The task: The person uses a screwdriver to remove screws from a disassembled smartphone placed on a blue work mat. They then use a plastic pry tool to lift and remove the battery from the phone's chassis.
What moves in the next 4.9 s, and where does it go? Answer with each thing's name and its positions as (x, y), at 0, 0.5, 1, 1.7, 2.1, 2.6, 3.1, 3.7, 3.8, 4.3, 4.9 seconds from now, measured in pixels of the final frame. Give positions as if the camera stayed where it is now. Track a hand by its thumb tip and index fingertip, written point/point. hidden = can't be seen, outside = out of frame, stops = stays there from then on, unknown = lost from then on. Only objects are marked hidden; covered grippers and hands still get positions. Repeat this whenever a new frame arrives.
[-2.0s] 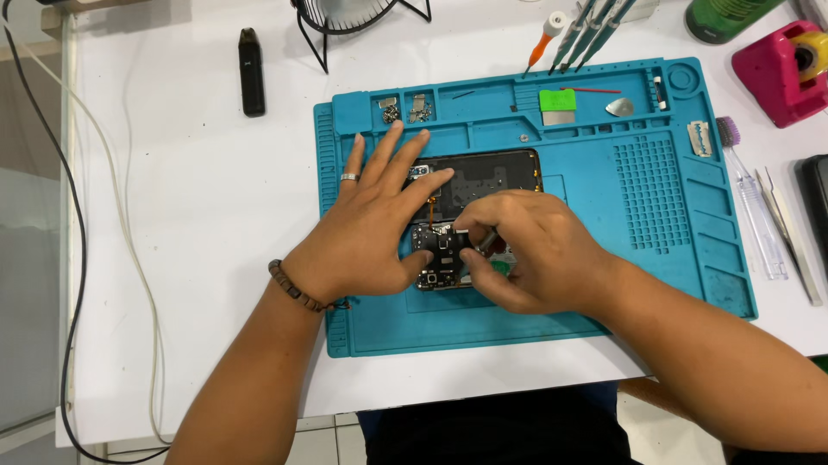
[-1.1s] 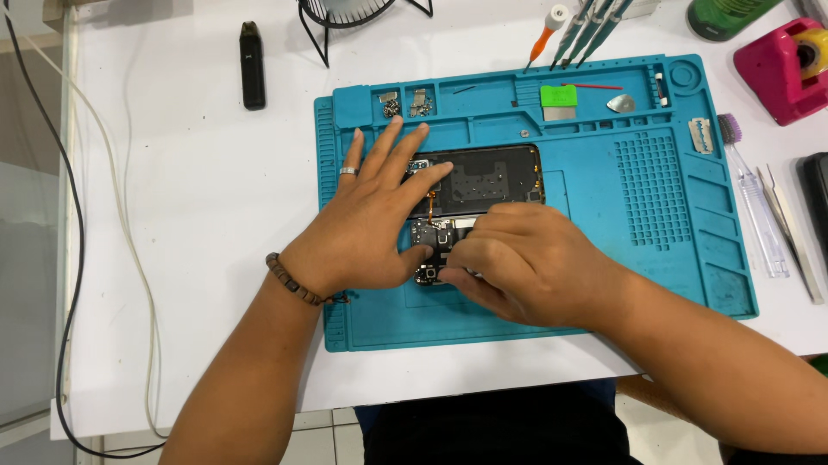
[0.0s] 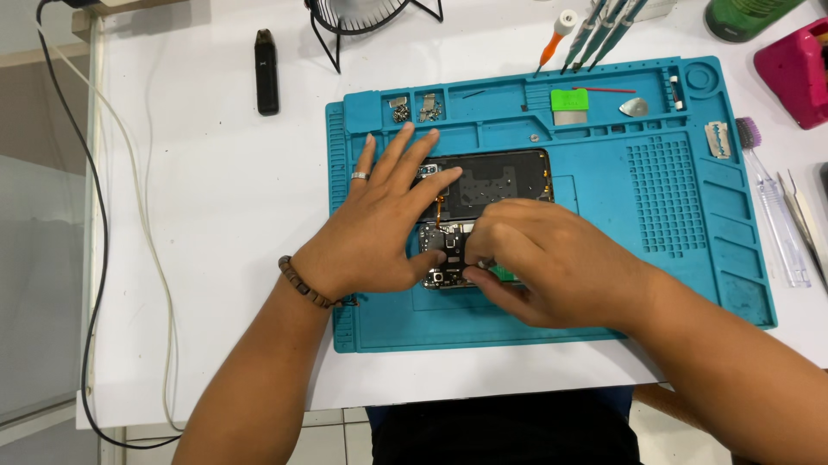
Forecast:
right hand: (466, 271)/(478, 261) (456, 279)/(483, 251) (490, 274)/(469, 266) (484, 278)/(471, 259) (468, 268)/(474, 258) (458, 270)/(485, 248) (459, 282)/(480, 248) (477, 272)/(476, 254) (456, 277)/(483, 243) (484, 270)/(475, 255) (480, 269)/(477, 254)

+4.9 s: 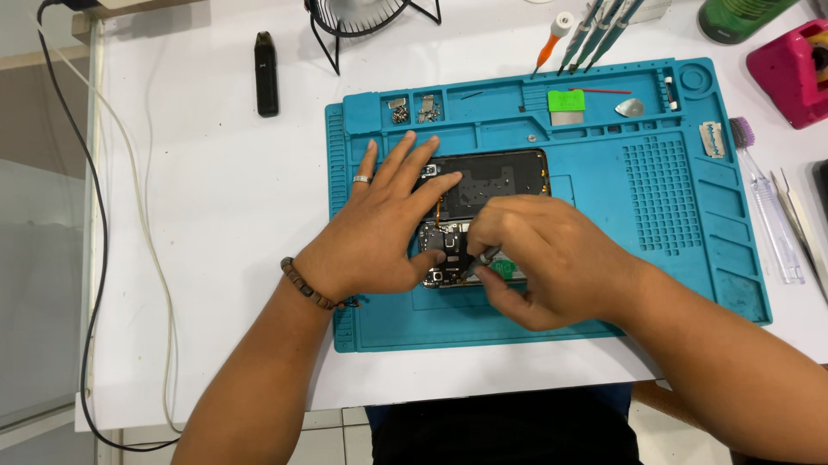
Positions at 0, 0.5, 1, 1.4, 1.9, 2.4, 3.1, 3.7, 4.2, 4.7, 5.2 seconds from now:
gray precision screwdriver: (485, 257) (490, 251) (501, 232) (532, 181) (549, 193) (474, 255) (454, 277) (464, 264) (459, 271) (466, 265) (468, 259)
left hand: (443, 262)/(461, 177) (444, 262)/(462, 177) (445, 252)/(466, 179) (475, 220)/(476, 207) (471, 200)/(480, 182) (445, 246)/(446, 168) (446, 246)/(442, 165) (447, 247)/(441, 166) (446, 247)/(442, 168) (438, 222)/(420, 151) (401, 218)/(412, 161)
right hand: (479, 267)/(476, 252) (470, 264)/(480, 249) (489, 244)/(498, 222) (512, 184)/(540, 160) (528, 190)/(564, 174) (457, 261)/(469, 245) (427, 279)/(442, 271) (434, 292)/(457, 251) (458, 280)/(446, 263) (456, 274)/(461, 255) (456, 260)/(459, 253)

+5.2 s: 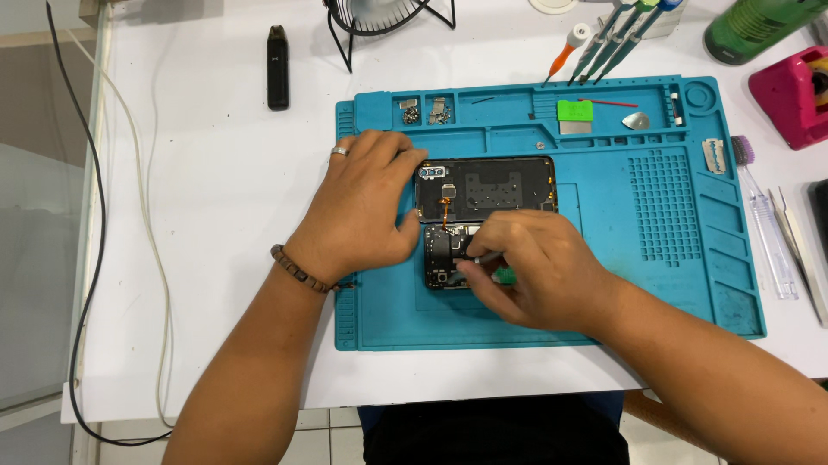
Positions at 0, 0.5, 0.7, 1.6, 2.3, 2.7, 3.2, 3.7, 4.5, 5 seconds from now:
gray precision screwdriver: (480, 260) (481, 262) (478, 262) (533, 193) (574, 186) (514, 202) (486, 206) (469, 215) (462, 214) (460, 220)
left hand: (410, 217)/(424, 160) (412, 223)/(417, 168) (412, 224)/(418, 168) (439, 213)/(458, 177) (482, 198)/(497, 186) (439, 187)/(440, 169) (424, 244)/(437, 153) (424, 246)/(431, 151) (424, 233)/(436, 152) (427, 231)/(433, 150)
right hand: (467, 261)/(472, 253) (462, 262)/(472, 248) (466, 266)/(464, 253) (523, 193)/(546, 165) (556, 185)/(601, 164) (501, 210)/(525, 180) (476, 214)/(488, 187) (445, 216)/(470, 204) (439, 237)/(455, 197) (459, 227)/(452, 212)

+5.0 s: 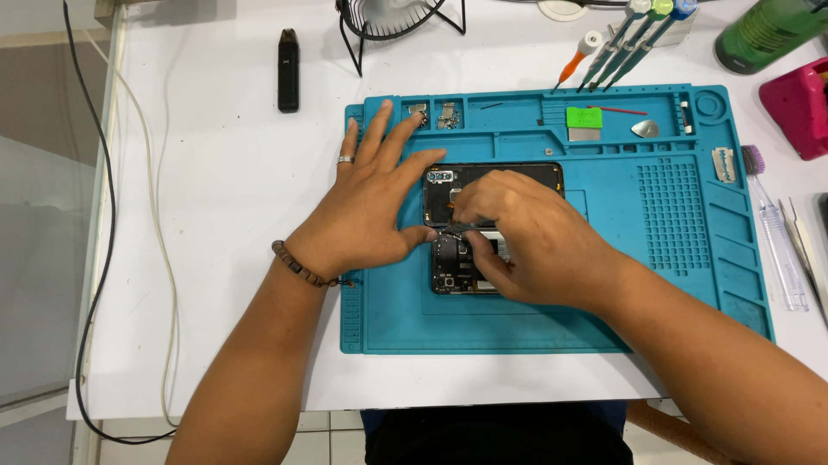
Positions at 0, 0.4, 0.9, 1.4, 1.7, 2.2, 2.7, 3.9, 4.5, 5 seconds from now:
right hand: (469, 232)/(463, 217) (457, 227)/(476, 203) (455, 229)/(485, 206) (449, 240)/(481, 203) (474, 224)/(476, 203) (467, 223)/(477, 207) (465, 222)/(483, 206) (472, 223)/(481, 203) (473, 225)/(477, 205) (425, 229)/(454, 211)

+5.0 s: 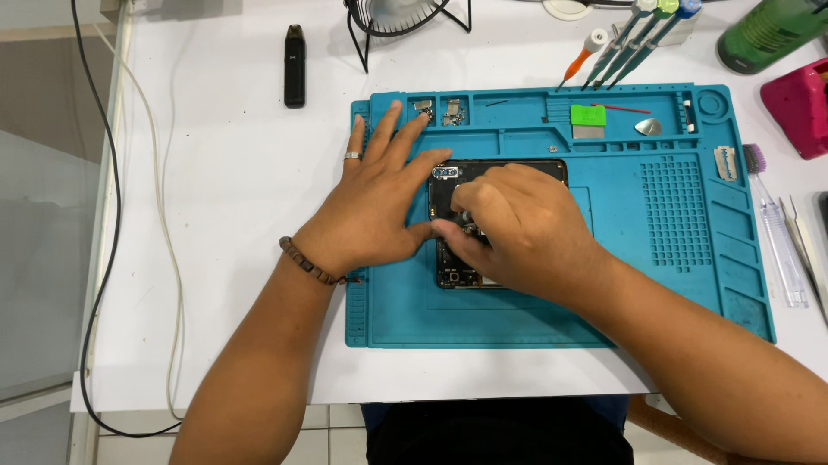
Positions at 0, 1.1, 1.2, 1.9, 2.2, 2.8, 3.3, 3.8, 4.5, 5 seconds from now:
gray precision screwdriver: (468, 222) (498, 199) (513, 190) (557, 190) (523, 198) (485, 212) (476, 218) (466, 224) (478, 225) (481, 221)
left hand: (442, 229)/(448, 154) (438, 221)/(458, 163) (446, 212)/(468, 177) (489, 202)/(495, 202) (441, 206)/(460, 162) (439, 243)/(456, 160) (437, 243)/(456, 164) (439, 243)/(458, 164) (440, 244)/(455, 159) (439, 238)/(456, 153)
right hand: (432, 223)/(462, 205) (476, 202)/(499, 183) (493, 190)/(513, 178) (541, 174)/(560, 185) (504, 195)/(522, 184) (467, 214)/(483, 198) (460, 215)/(472, 205) (446, 229)/(459, 211) (462, 229)/(471, 212) (457, 225)/(479, 209)

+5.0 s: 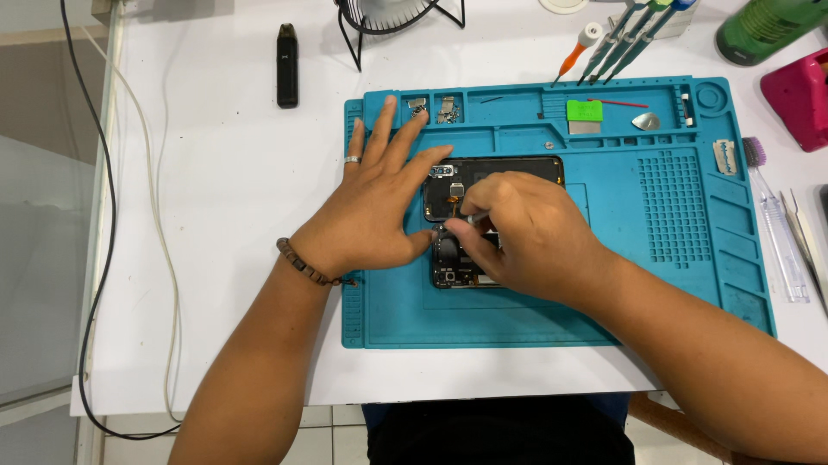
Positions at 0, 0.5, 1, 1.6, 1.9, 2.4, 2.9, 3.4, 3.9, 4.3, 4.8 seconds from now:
right hand: (451, 223)/(472, 207) (439, 241)/(472, 210) (449, 240)/(452, 213) (461, 235)/(454, 214) (445, 231)/(461, 205) (440, 239)/(463, 208) (445, 244)/(459, 211) (460, 234)/(454, 212) (460, 232)/(459, 208) (452, 231)/(463, 208) (464, 226)/(470, 202)

